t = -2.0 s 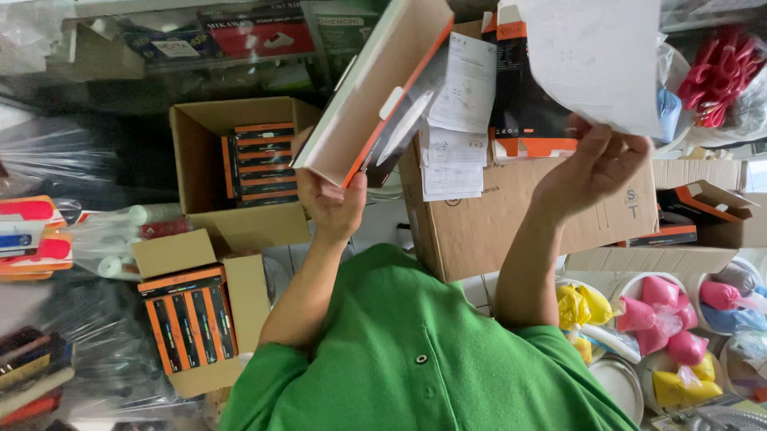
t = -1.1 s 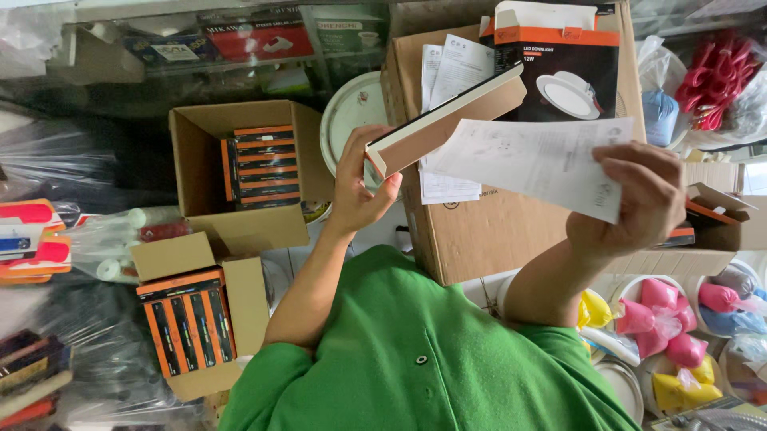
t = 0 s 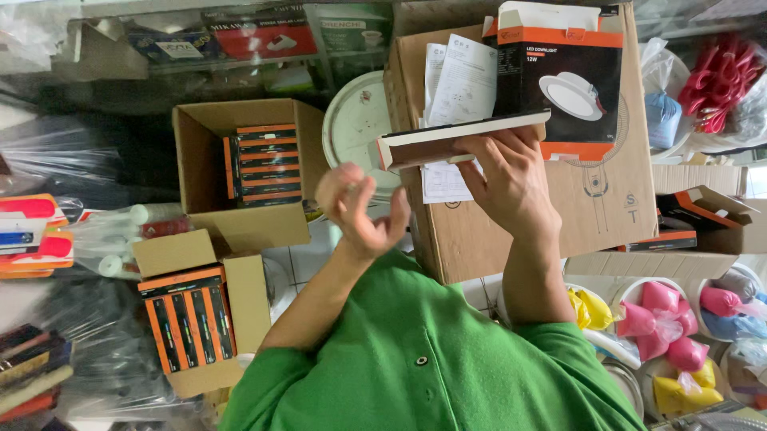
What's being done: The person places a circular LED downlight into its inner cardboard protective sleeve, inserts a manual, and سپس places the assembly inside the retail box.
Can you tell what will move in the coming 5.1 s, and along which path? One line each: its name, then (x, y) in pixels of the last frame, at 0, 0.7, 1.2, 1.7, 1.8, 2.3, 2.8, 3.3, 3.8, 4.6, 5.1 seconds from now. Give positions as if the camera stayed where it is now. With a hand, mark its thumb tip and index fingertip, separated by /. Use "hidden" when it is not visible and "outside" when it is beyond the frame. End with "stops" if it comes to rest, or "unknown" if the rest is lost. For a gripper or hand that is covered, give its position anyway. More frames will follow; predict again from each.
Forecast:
black and orange LED downlight retail box: (461, 144) (424, 134) (321, 158) (171, 194) (148, 204) (90, 273) (154, 424) outside outside outside outside
left hand: (399, 182)/(365, 174) (402, 178)/(404, 170) (318, 195)/(317, 189) (193, 235)/(185, 221) (175, 239)/(167, 230) (139, 291)/(130, 284) (198, 411)/(192, 413) outside outside outside outside
right hand: (461, 160)/(464, 148) (436, 166)/(428, 167) (342, 190)/(330, 178) (219, 218)/(158, 182) (195, 218)/(132, 191) (137, 260)/(64, 269) (195, 392)/(148, 424) outside outside (346, 369)/(342, 363) (350, 368)/(342, 360)

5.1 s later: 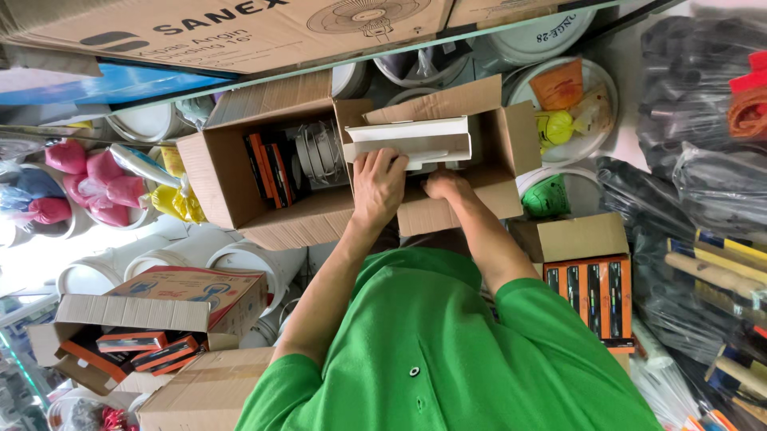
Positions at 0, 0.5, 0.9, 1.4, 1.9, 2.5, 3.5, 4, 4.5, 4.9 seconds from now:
black and orange LED downlight retail box: (410, 144) (389, 136) (435, 124) (514, 183) (521, 200) (516, 189) (524, 184) (527, 184) stops
round white LED downlight: hidden (437, 163) (513, 214) (599, 276) (550, 215) (563, 217) (581, 211) (569, 218) (549, 213) (539, 207)
left hand: (401, 166)/(405, 158) (385, 170)/(390, 157) (422, 154)/(426, 150) (502, 217)/(517, 204) (500, 228)/(502, 212) (493, 209)/(496, 204) (502, 201)/(510, 198) (502, 201)/(513, 194) stops
right hand: (420, 184)/(431, 183) (464, 175)/(457, 168) (543, 237)/(537, 235) (642, 315)/(646, 335) (571, 248)/(571, 256) (598, 242)/(604, 236) (629, 224)/(637, 217) (603, 229)/(608, 223) (578, 225)/(583, 216) (566, 225)/(570, 218)

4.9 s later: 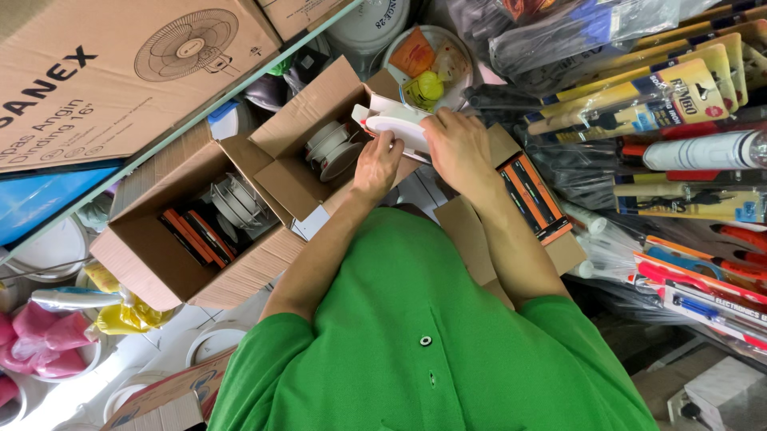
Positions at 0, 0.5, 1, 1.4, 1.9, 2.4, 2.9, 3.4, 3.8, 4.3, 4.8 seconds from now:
black and orange LED downlight retail box: (405, 126) (406, 126) (406, 126) (408, 125) (416, 126) stops
round white LED downlight: (400, 132) (403, 132) (400, 130) (400, 129) (402, 132) (412, 132) (415, 138) (411, 135) (418, 136) stops
left hand: (395, 156)/(397, 146) (394, 159)/(401, 145) (395, 157)/(400, 147) (397, 157)/(402, 147) (398, 158)/(402, 146) (400, 153)/(405, 138) (392, 147)/(391, 126) (383, 134)/(374, 111) (388, 125)/(372, 108) (373, 118)/(377, 106) (379, 124)/(377, 106)
right hand: (428, 135)/(427, 128) (431, 138)/(434, 129) (428, 141)/(413, 119) (427, 147)/(411, 123) (416, 148)/(414, 144) (427, 163)/(417, 137) (436, 161)/(419, 142) (435, 159)/(421, 139) (468, 153)/(486, 138) (454, 141)/(457, 127) (436, 153)/(455, 127)

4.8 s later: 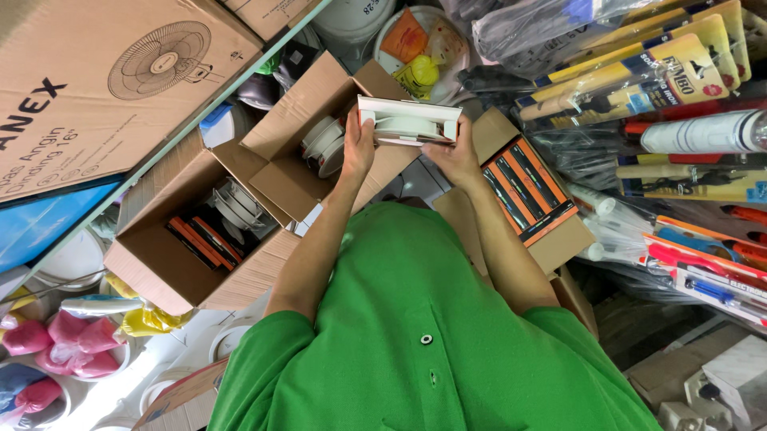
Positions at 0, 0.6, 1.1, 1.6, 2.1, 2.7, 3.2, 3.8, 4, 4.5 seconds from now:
black and orange LED downlight retail box: (409, 123) (411, 123) (405, 129) (411, 128) (406, 128) (425, 148) (425, 172) stops
left hand: (368, 119)/(365, 100) (372, 119)/(371, 103) (370, 115)/(371, 106) (391, 135)/(372, 102) (370, 117)/(373, 103) (370, 137)/(359, 78) (360, 129)/(346, 88) (358, 128)/(353, 99) (357, 126)/(358, 107) (361, 125)/(367, 111)
right hand: (427, 146)/(445, 116) (449, 120)/(449, 110) (436, 131)/(444, 111) (442, 128)/(451, 109) (444, 122)/(442, 109) (473, 134)/(487, 94) (488, 133)/(510, 101) (447, 136)/(462, 118) (486, 114)/(494, 88) (483, 116)/(491, 106)

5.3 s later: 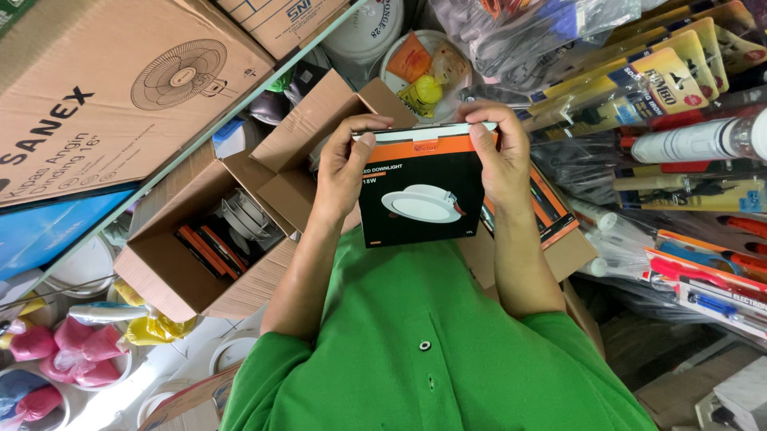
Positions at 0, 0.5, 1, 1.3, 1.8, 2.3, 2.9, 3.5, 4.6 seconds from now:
right hand: (469, 123)/(468, 119) (423, 146)/(425, 125) (423, 144)/(424, 125) (420, 151)/(429, 133) (432, 136)/(440, 123) (471, 137)/(484, 90) (475, 119)/(466, 114) (480, 115)/(471, 112) (492, 121)/(484, 118)

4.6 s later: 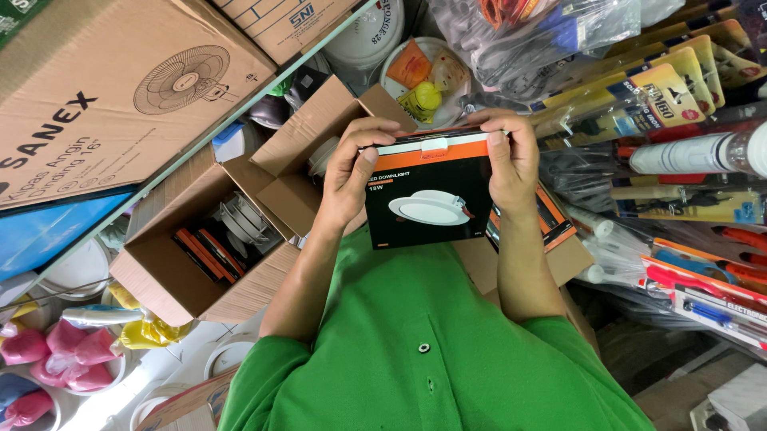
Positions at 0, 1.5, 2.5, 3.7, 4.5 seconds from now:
black and orange LED downlight retail box: (429, 189) (426, 185) (402, 153) (433, 159) (422, 180)
left hand: (374, 151)/(391, 144) (384, 155)/(384, 142) (354, 140)/(357, 112) (399, 181)/(383, 145) (370, 171)/(353, 125)
right hand: (494, 131)/(486, 127) (467, 146)/(485, 129) (442, 144)/(451, 118) (499, 128)/(537, 96) (502, 127)/(505, 118)

